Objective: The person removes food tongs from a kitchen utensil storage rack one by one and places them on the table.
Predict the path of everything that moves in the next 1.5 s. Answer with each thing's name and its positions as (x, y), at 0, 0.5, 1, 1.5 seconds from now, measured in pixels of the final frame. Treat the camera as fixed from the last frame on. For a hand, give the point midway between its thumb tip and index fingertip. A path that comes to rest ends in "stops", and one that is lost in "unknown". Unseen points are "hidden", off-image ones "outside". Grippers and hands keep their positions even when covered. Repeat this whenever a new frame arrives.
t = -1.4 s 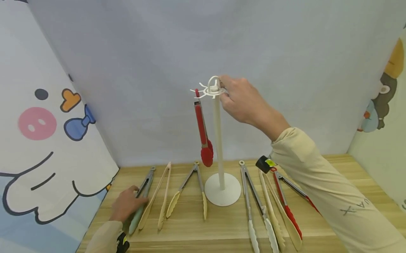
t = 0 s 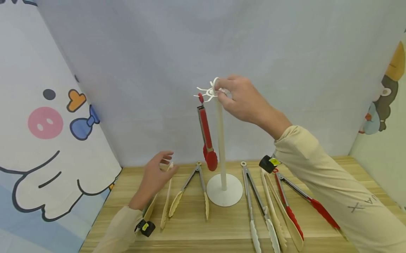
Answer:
left hand: (176, 158) (188, 149) (199, 142) (207, 140)

